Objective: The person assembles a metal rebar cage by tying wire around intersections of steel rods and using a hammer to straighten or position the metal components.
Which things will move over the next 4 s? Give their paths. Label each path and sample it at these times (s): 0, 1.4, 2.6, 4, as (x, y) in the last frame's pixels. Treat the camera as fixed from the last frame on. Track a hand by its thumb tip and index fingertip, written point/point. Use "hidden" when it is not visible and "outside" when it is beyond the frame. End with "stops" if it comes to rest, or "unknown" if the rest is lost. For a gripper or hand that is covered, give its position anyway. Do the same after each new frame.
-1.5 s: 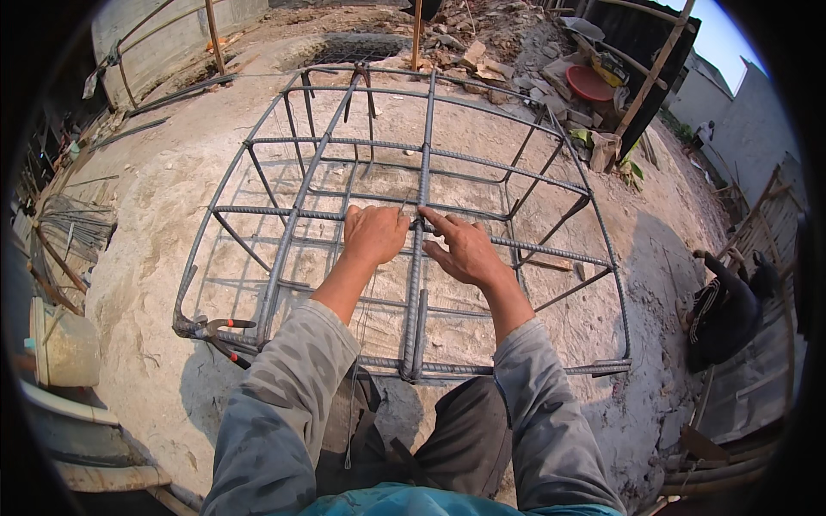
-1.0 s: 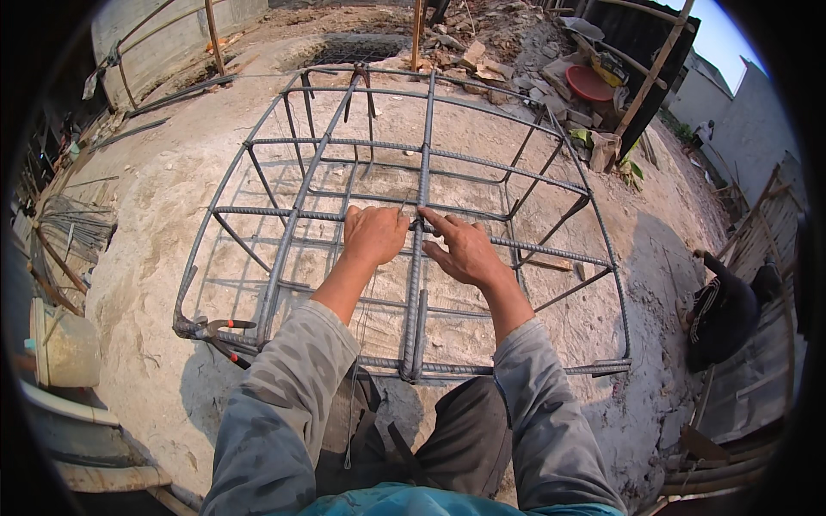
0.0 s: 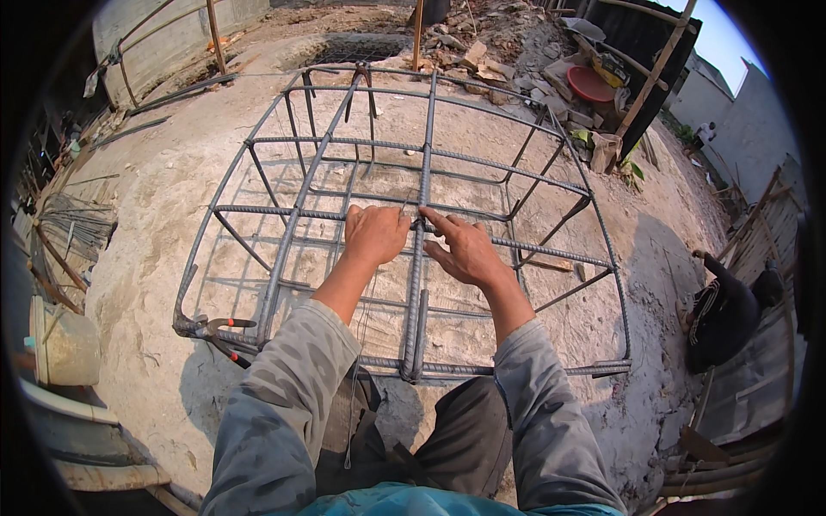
thin tie wire: (361, 322) (361, 324) (355, 303) (361, 324)
right hand: (429, 247)/(425, 207) (428, 247)/(425, 208) (417, 246)/(416, 209) (455, 223)/(473, 181)

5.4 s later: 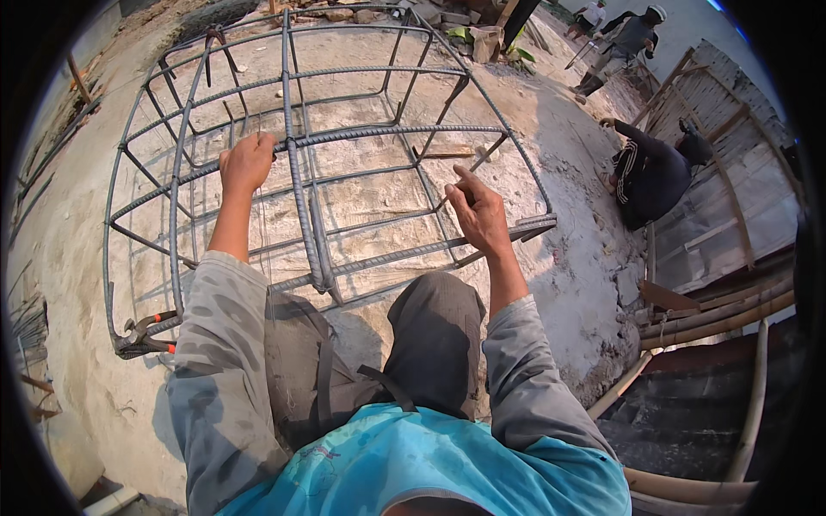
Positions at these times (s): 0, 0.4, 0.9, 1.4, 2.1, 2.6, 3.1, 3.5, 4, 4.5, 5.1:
thin tie wire: (265, 239) (253, 219) (73, 215) hidden hidden hidden hidden hidden hidden hidden hidden
left hand: (267, 135)/(269, 146) (211, 106)/(230, 109) (82, 200)/(91, 207) (135, 178)/(134, 166) (195, 99)/(194, 85) (294, 113)/(303, 78) outside (371, 4)/outside (357, 38)/(324, 17) outside unknown
right hand: (448, 190)/(455, 171) (460, 183)/(464, 171) (457, 185)/(460, 176) (447, 189)/(452, 181) (450, 188)/(454, 177) (448, 187)/(453, 174) (444, 191)/(450, 177) (447, 190)/(451, 176) (447, 194)/(452, 179) (437, 215)/(438, 205) (519, 402)/(520, 379)

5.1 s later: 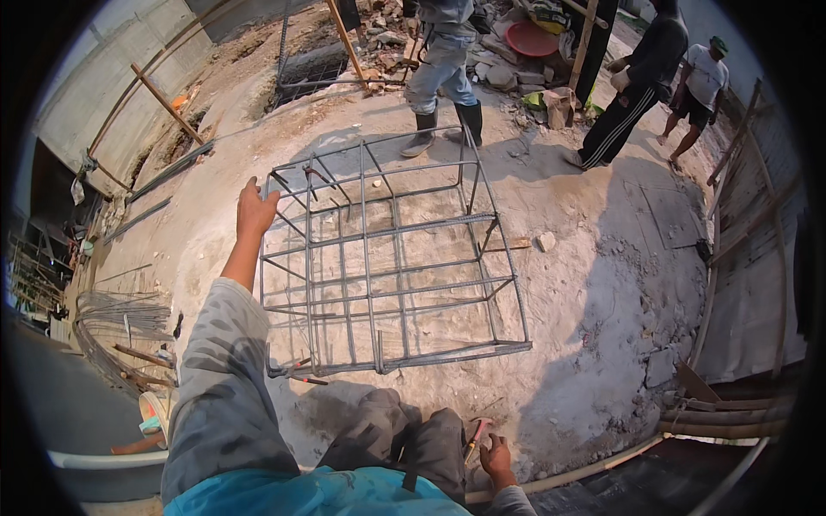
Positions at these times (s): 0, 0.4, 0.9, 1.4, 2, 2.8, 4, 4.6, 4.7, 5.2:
bent rectangular rebar loop: (316, 83) (316, 83) (316, 83) (346, 105) (440, 144) outside (454, 345) (400, 373) (397, 375) (374, 393)
left hand: (276, 191)/(254, 177) (242, 157)/(218, 157) (291, 89)/(269, 93) (373, 108)/(386, 136) unknown
right hand: (482, 447)/(491, 434) (500, 461)/(511, 455) (486, 484)/(500, 477) (456, 384)/(484, 367) (402, 255)/(420, 233) unknown

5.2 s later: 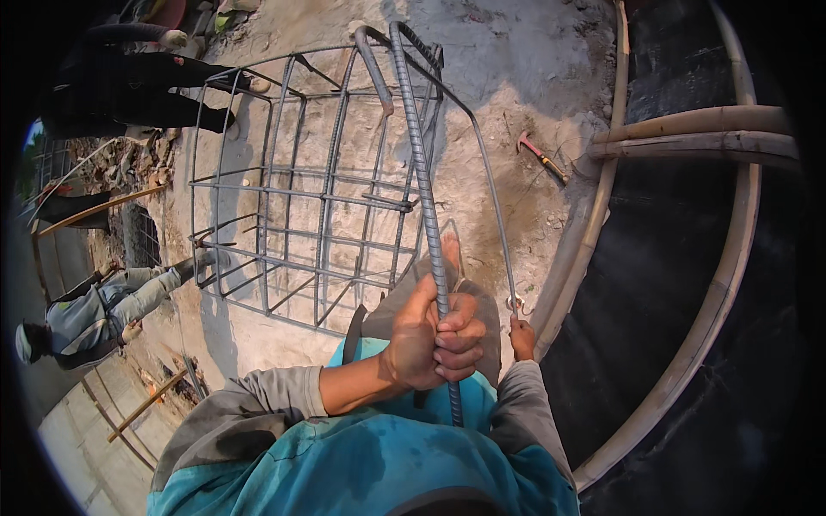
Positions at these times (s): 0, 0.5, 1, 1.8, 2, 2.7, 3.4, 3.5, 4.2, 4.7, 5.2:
bent rectangular rebar loop: (430, 226) (434, 244) (428, 241) (406, 216) (408, 210) (344, 190) (340, 194) (330, 196) (285, 192) (289, 192) (275, 194)
left hand: (428, 264)/(439, 327) (459, 277)/(462, 296) (455, 264)/(445, 271) (423, 227)/(413, 237) (424, 222)/(416, 231) (349, 195)/(346, 207) (344, 201)/(341, 206) (338, 203)/(335, 209) (292, 195)/(293, 205) (293, 196)/(292, 202) (281, 198)/(282, 206)
right hand: (513, 316)/(512, 326) (532, 343)/(535, 353) (542, 348)/(546, 357) (561, 320)/(564, 330) (563, 314)/(566, 324) (522, 308)/(519, 317) (520, 318)/(516, 328) (515, 313)/(511, 323) (485, 285)/(483, 291) (479, 298)/(478, 302) (463, 294)/(462, 297)

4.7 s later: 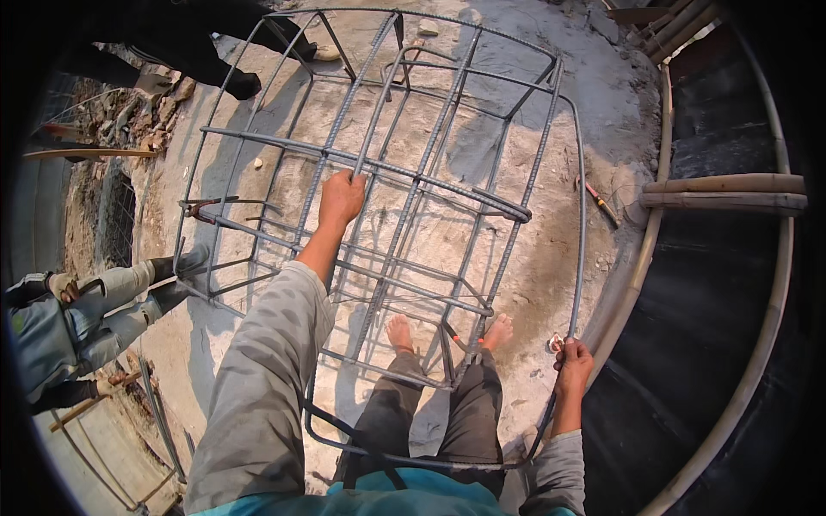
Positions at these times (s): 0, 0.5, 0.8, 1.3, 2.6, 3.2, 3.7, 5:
bent rectangular rebar loop: (359, 165) (337, 163) (329, 167) (310, 145) (286, 168) (283, 165) (281, 168) (269, 179)
left hand: (360, 173)/(351, 183) (338, 173)/(332, 187) (331, 176)/(326, 187) (313, 154)/(310, 170) (291, 174)/(293, 193) (289, 170)/(289, 188) (288, 174)/(291, 188) (280, 184)/(284, 190)
right hand: (569, 336)/(564, 341) (553, 331)/(549, 334) (543, 340)/(539, 343) (538, 319)/(535, 321) (551, 251)/(548, 247) (549, 233)/(541, 228) (551, 214)/(542, 208) (573, 201)/(573, 222)

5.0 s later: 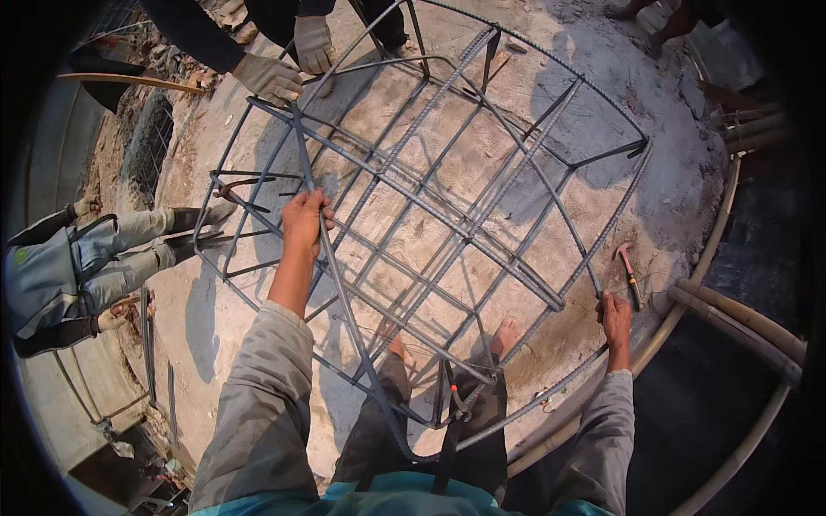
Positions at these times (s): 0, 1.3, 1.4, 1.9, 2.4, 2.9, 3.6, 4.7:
bent rectangular rebar loop: (310, 184) (292, 179) (290, 180) (266, 191) (258, 236) (303, 234) (488, 155) (404, 250)
left hand: (320, 192)/(324, 198) (298, 185)/(302, 201) (297, 185)/(301, 201) (272, 195)/(276, 207) (254, 160)/(261, 166) (305, 233)/(315, 235) (452, 89)/(453, 98) (406, 163)/(401, 181)
right hand: (607, 289)/(600, 307) (581, 272)/(574, 286) (580, 273)/(573, 286) (578, 286)/(573, 278) (547, 341)/(531, 342) (527, 334)/(511, 339) (597, 242)/(582, 253) (566, 256)/(557, 261)

